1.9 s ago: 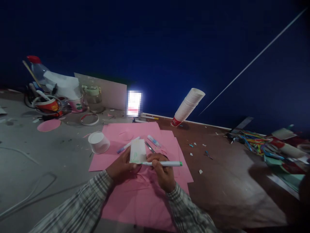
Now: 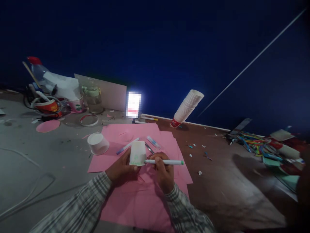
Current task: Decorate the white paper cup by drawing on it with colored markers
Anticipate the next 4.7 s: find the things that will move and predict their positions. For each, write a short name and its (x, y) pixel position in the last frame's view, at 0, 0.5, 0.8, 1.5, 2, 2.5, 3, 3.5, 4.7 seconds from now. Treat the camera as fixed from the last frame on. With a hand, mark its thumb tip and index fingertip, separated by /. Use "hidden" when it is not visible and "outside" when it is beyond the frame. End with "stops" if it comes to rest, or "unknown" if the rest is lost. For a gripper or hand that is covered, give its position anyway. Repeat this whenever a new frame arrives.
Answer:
white marker with green end: (164, 162) (163, 163) (161, 163) (164, 162) (170, 160) (154, 169) (149, 170) (161, 168) (158, 163)
left hand: (139, 169)/(142, 149) (139, 169)/(142, 149) (139, 169)/(142, 148) (139, 169)/(143, 149) (138, 168)/(142, 147) (135, 166)/(142, 149) (138, 167)/(143, 145) (139, 162)/(141, 147) (140, 166)/(142, 146)
right hand: (156, 155)/(150, 161) (153, 157)/(148, 163) (153, 156)/(148, 162) (154, 155)/(149, 163) (165, 152)/(157, 150) (147, 162)/(143, 157) (145, 161)/(138, 157) (151, 160)/(148, 150) (148, 158)/(142, 161)

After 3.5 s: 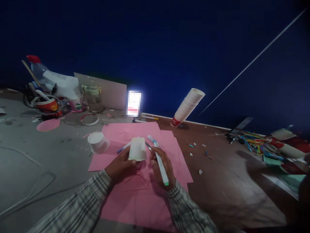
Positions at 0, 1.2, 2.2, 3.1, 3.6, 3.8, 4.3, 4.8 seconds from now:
white marker with green end: (161, 167) (158, 162) (160, 160) (159, 160) (160, 160) (163, 159) (163, 159) (160, 161)
right hand: (151, 159)/(148, 149) (149, 157)/(142, 160) (151, 154)/(145, 159) (151, 155)/(145, 161) (152, 154)/(146, 159) (155, 153)/(148, 158) (154, 153)/(148, 158) (152, 155)/(145, 160)

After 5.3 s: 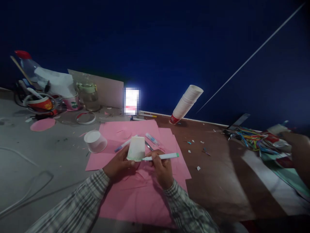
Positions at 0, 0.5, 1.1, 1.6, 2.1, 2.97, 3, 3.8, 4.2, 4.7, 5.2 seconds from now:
right hand: (153, 150)/(146, 158) (153, 152)/(144, 158) (149, 154)/(142, 157) (155, 152)/(147, 152) (152, 152)/(146, 155) (151, 153)/(145, 154) (151, 153)/(145, 155) (149, 156)/(144, 160) (154, 153)/(147, 154) stops

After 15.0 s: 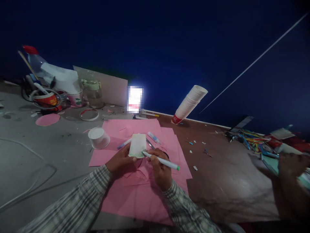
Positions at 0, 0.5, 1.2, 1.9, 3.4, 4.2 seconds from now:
right hand: (152, 154)/(145, 154) (151, 155)/(145, 156) (156, 153)/(149, 153) (154, 152)/(147, 152) (154, 155)/(147, 156) (148, 151)/(149, 141)

